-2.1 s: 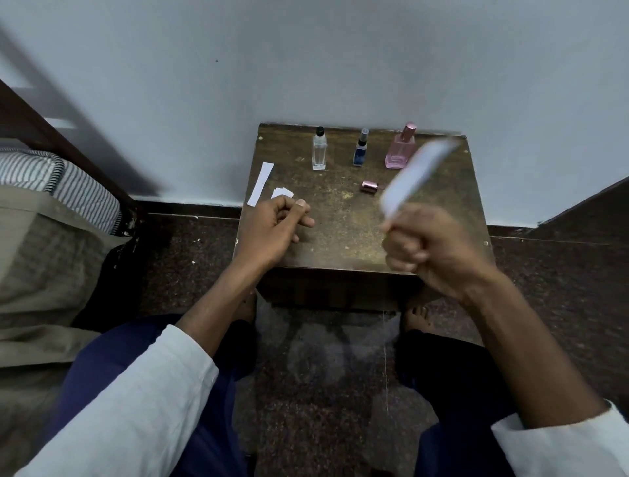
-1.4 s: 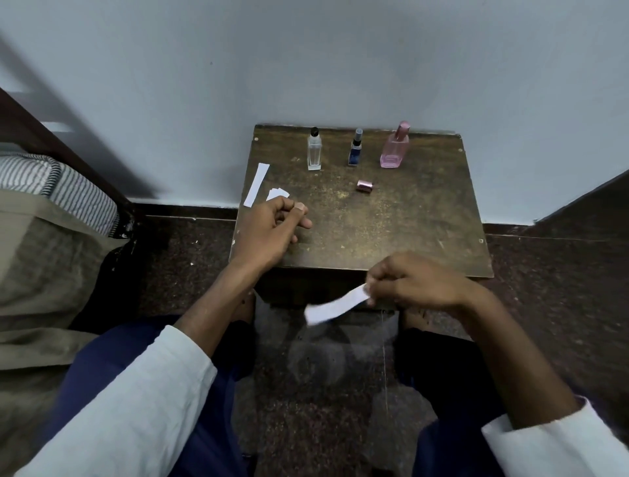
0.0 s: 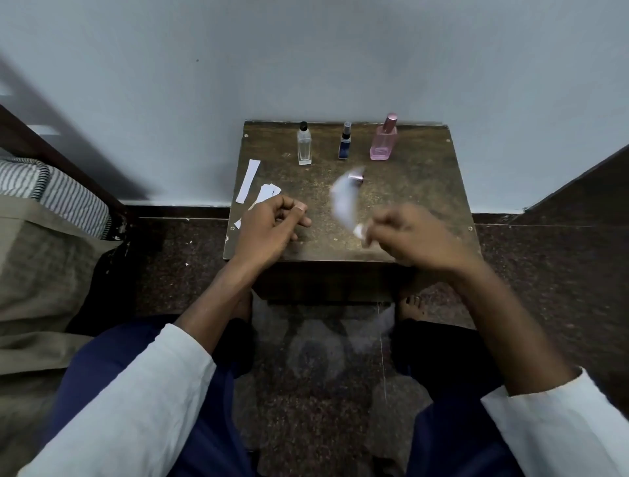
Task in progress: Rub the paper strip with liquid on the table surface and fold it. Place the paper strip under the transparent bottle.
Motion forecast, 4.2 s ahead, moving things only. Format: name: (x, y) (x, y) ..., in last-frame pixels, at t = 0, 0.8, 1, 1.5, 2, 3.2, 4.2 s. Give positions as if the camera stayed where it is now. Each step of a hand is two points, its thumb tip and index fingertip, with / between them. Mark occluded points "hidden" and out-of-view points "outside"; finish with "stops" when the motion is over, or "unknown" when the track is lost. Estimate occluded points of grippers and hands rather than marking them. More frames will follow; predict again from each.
white paper strip: (343, 200) (364, 208) (350, 209) (326, 214) (228, 210) (316, 209) (316, 207)
metallic pink cap: (356, 179) (356, 179) (356, 179) (356, 179) (356, 179) (353, 177) (300, 110)
left hand: (301, 205)/(303, 212) (307, 201)/(321, 228) (325, 209)/(339, 239) (308, 201)/(306, 207) (297, 203)/(303, 199) (314, 189)/(310, 174) (305, 143)/(299, 128)
right hand: (365, 239)/(376, 244) (377, 205)/(371, 222) (361, 208)/(353, 222) (354, 216)/(344, 228) (388, 195)/(365, 220) (356, 182)/(353, 176) (304, 120)/(307, 109)

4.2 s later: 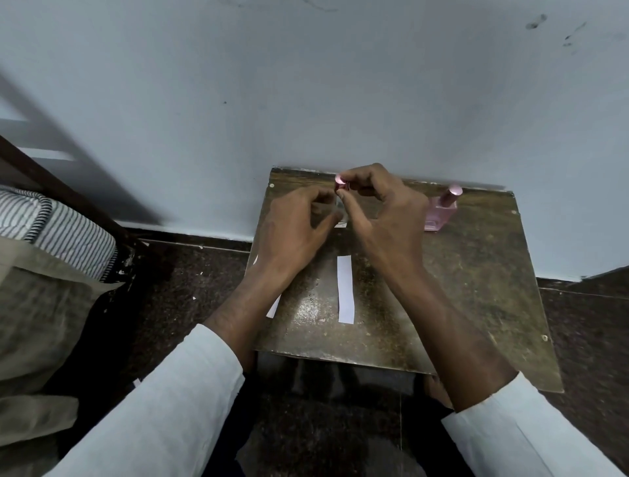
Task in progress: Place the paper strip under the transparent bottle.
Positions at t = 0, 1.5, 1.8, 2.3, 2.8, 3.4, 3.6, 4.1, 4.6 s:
white paper strip: (346, 289) (344, 286) (333, 259) (335, 245) stops
metallic pink cap: (341, 183) (352, 179) (364, 171) (350, 180) (340, 189) stops
transparent glass bottle: (340, 213) (344, 201) (353, 194) (343, 201) (336, 211) stops
stack of white paper strips: (273, 307) (273, 307) (273, 307) (273, 307) (273, 307) (273, 307) (273, 307) (273, 307) (281, 278)
left hand: (341, 210)/(335, 190) (343, 250)/(336, 245) (336, 225)/(332, 222) (324, 205)/(322, 204) (314, 209)/(312, 208) (308, 210)/(306, 209) (301, 215)/(298, 218) (281, 287)/(272, 277) (301, 285)/(269, 273)
right hand: (344, 190)/(349, 176) (348, 201)/(360, 167) (356, 194)/(371, 163) (349, 201)/(357, 174) (339, 211)/(344, 183) (338, 212)/(353, 174) (357, 202)/(370, 178) (323, 297)/(324, 292) (312, 288)/(311, 286)

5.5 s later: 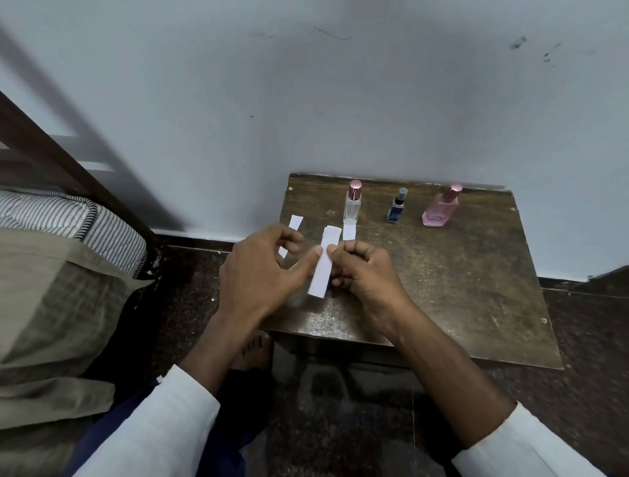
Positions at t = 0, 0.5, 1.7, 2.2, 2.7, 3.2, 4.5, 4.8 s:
stack of white paper strips: (324, 261) (326, 264) (343, 249) (334, 248) (338, 251) (338, 258) (362, 257) (369, 254)
white paper strip: hidden hidden hidden hidden hidden (341, 259) (371, 260) (379, 256)
left hand: (320, 245)/(300, 239) (320, 229)/(328, 236) (326, 218)/(342, 232) (330, 233)/(338, 240) (335, 235)/(342, 241) (329, 223)/(351, 247) (355, 247)/(360, 260) (357, 252)/(363, 260)
right hand: (328, 250)/(326, 255) (327, 275)/(331, 267) (340, 277)/(346, 271) (330, 292)/(343, 254) (344, 269)/(338, 254) (337, 281)/(356, 262) (357, 254)/(362, 239) (364, 252)/(365, 246)

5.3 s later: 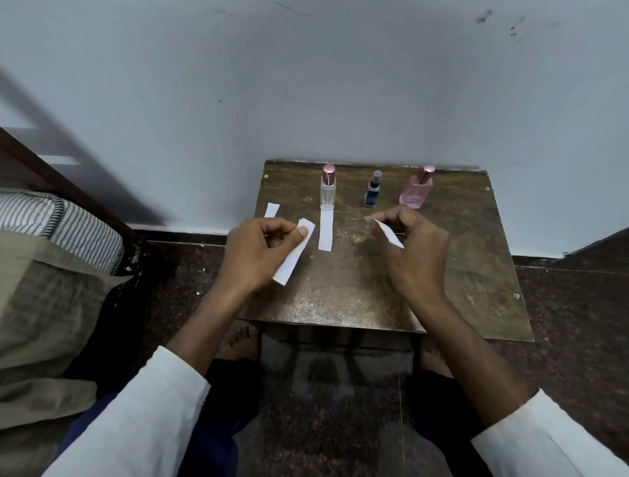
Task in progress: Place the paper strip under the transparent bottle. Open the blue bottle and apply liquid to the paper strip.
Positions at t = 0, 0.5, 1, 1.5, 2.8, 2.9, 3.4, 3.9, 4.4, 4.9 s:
white paper strip: (387, 232) (370, 255) (370, 271) stops
small blue spray bottle: (371, 194) (371, 194) (371, 194) (371, 194) (355, 228) (355, 233) (360, 234) (355, 238) (351, 222) (367, 244)
small clear plastic cap: (376, 176) (376, 176) (376, 176) (376, 176) (376, 215) (379, 221) (393, 223) (421, 207) (411, 241) (409, 244)
left hand: (304, 227)/(304, 233) (296, 242)/(282, 240) (320, 225)/(319, 221) (367, 224)/(368, 220) (368, 231)/(365, 206) (368, 234)/(367, 215) (381, 232)/(377, 220) (372, 237)/(375, 229) (357, 217)/(357, 210) (372, 225)/(371, 220)
right hand: (374, 224)/(374, 219) (369, 241)/(369, 230) (386, 257)/(369, 251) (391, 195)/(395, 161) (375, 219)/(374, 206) (377, 224)/(376, 213) (395, 226)/(396, 217) (418, 217)/(420, 204) (410, 239)/(417, 240) (409, 247)/(417, 238)

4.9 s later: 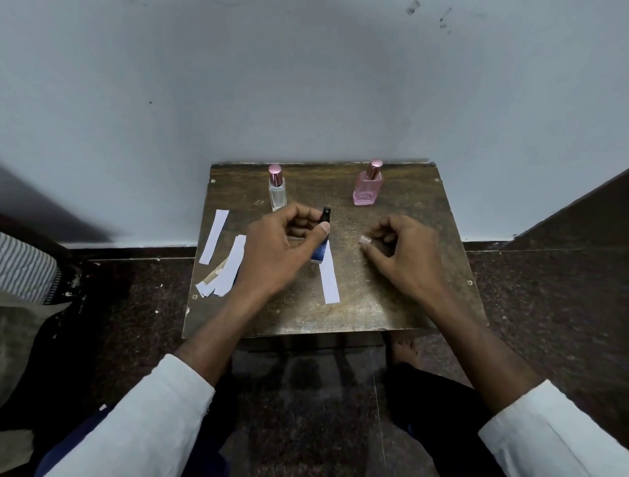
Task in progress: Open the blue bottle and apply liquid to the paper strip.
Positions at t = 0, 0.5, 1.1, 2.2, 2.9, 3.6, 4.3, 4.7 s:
white paper strip: (328, 273) (328, 273) (328, 273) (337, 281) (312, 425) (317, 408) (303, 418) (297, 418)
small blue spray bottle: (320, 245) (343, 247) (349, 278) (395, 281) outside outside (395, 457) (402, 460)
left hand: (323, 225)/(322, 220) (332, 225)/(330, 220) (322, 248)/(325, 245) (329, 251)/(328, 250) (261, 387)/(262, 380) (288, 369)/(285, 349) (271, 374)/(268, 360) (269, 377)/(263, 364)
right hand: (364, 244)/(372, 234) (344, 237)/(335, 235) (335, 256)/(334, 261) (389, 254)/(378, 238) outside/(459, 473) (391, 472)/(376, 431) (388, 429)/(373, 396) (389, 424)/(386, 398)

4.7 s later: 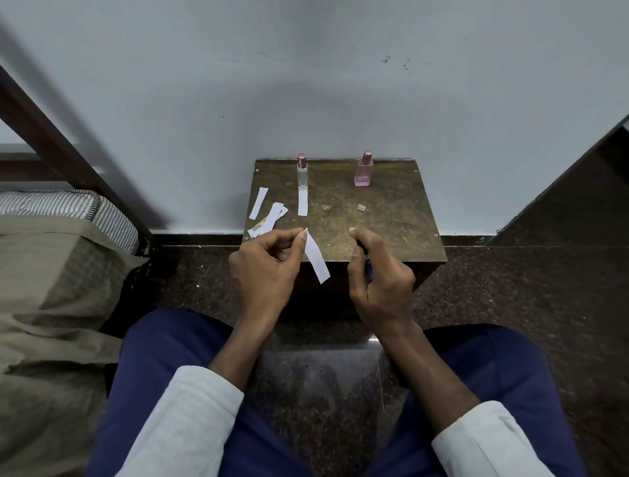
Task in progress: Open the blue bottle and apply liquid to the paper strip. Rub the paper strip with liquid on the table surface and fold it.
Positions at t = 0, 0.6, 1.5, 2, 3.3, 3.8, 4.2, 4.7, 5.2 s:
white paper strip: (316, 257) (320, 256) (311, 247) (318, 244) (327, 240) (338, 228) (339, 227) (329, 223) (325, 218)
small blue spray bottle: (368, 267) (381, 262) (384, 274) (383, 267) (363, 209) (347, 195) (337, 179) (333, 175) (330, 168)
left hand: (304, 230)/(300, 227) (309, 232)/(305, 229) (299, 226)/(294, 225) (304, 229)/(304, 229) (324, 225)/(322, 226) (334, 215)/(333, 217) (336, 214)/(335, 217) (326, 211)/(325, 213) (323, 208)/(321, 208)
right hand: (360, 245)/(358, 230) (374, 243)/(373, 229) (376, 253)/(374, 238) (370, 260)/(379, 234) (362, 208)/(366, 197) (347, 193)/(351, 184) (337, 176)/(342, 169) (333, 169)/(337, 165) (336, 178)/(331, 188)

